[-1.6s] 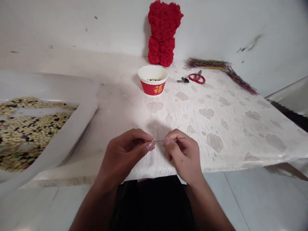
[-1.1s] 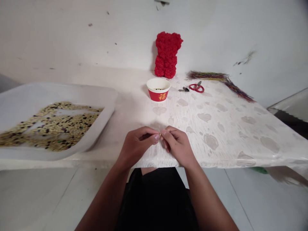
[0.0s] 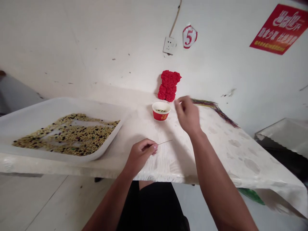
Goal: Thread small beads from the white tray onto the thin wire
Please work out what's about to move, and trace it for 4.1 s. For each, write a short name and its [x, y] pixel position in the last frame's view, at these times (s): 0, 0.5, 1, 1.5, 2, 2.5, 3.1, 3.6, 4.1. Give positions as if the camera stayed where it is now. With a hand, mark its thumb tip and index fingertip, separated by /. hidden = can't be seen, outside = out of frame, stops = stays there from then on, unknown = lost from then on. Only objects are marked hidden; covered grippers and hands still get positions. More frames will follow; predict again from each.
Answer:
thin wire: [164, 142] [160, 144] [160, 149] [164, 148] [169, 148] [168, 149] [168, 149] [165, 149] [162, 150]
left hand: [157, 145]/[157, 149] [158, 146]/[157, 148] [158, 148]/[159, 147] [158, 145]/[156, 147] [158, 147]/[157, 145] [159, 148]/[157, 146] [159, 148]/[158, 147] [161, 150]/[159, 149] [162, 151]/[162, 152]
right hand: [178, 107]/[179, 110] [170, 133]/[165, 145] [161, 145]/[163, 159] [167, 146]/[167, 159] [168, 145]/[166, 158] [168, 146]/[165, 158] [167, 146]/[165, 159] [166, 146]/[163, 159] [163, 147]/[166, 160]

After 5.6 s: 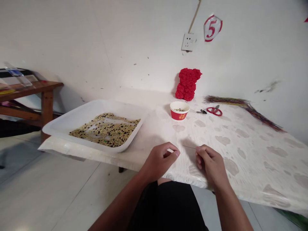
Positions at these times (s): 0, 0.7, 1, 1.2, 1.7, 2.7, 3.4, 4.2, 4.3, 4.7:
thin wire: [192, 148] [191, 153] [190, 153] [190, 153] [190, 154] [182, 175] [179, 176] [179, 168] [179, 168] [178, 161]
left hand: [178, 152]/[178, 156] [118, 140]/[121, 137] [111, 141]/[117, 141] [112, 142]/[115, 144] [113, 137]/[114, 137] [167, 171]/[165, 168] [164, 176]/[166, 174] [164, 170]/[170, 169] [164, 169]/[169, 169] [167, 171]/[171, 173]
right hand: [196, 146]/[199, 159] [195, 152]/[199, 162] [195, 153]/[200, 161] [194, 153]/[199, 162] [195, 153]/[199, 162] [190, 177]/[195, 190] [186, 181]/[190, 191] [183, 167]/[184, 177] [183, 167]/[184, 176] [172, 169]/[175, 182]

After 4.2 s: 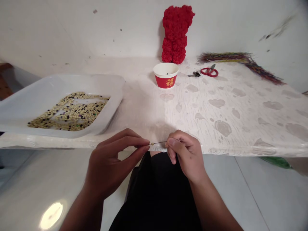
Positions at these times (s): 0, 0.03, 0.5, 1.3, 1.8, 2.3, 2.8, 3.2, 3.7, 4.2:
thin wire: [163, 142] [163, 142] [162, 134] [161, 124] [165, 124] [165, 128] [165, 129] [164, 127] [163, 119] [169, 108]
left hand: [145, 147]/[150, 145] [144, 146]/[149, 145] [148, 147]/[151, 149] [149, 124]/[151, 127] [153, 120]/[154, 123] [153, 123]/[153, 128] [152, 124]/[152, 130] [151, 123]/[152, 128] [152, 117]/[153, 121] [156, 110]/[156, 112]
right hand: [168, 140]/[168, 150] [168, 140]/[168, 149] [153, 144]/[158, 158] [170, 84]/[170, 87] [177, 108]/[173, 116] [183, 75]/[185, 71] [181, 72]/[182, 69] [174, 55]/[171, 53] [183, 92]/[198, 107] [171, 119]/[191, 130]

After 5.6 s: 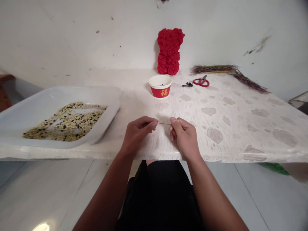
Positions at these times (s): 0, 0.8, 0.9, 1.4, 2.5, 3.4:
thin wire: [167, 124] [166, 123] [166, 124] [165, 124] [162, 126] [159, 114]
left hand: [157, 123]/[157, 123] [158, 123]/[156, 123] [158, 124]/[156, 123] [158, 123]/[156, 123] [160, 127]/[160, 128] [148, 120]/[150, 123]
right hand: [171, 118]/[172, 133] [168, 119]/[170, 133] [168, 119]/[169, 133] [168, 120]/[170, 133] [163, 123]/[167, 138] unknown

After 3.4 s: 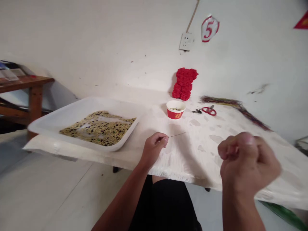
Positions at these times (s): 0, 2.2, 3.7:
thin wire: [176, 135] hidden [185, 157]
left hand: [167, 138]/[167, 141] [120, 126]/[120, 126] [114, 139]/[113, 142]

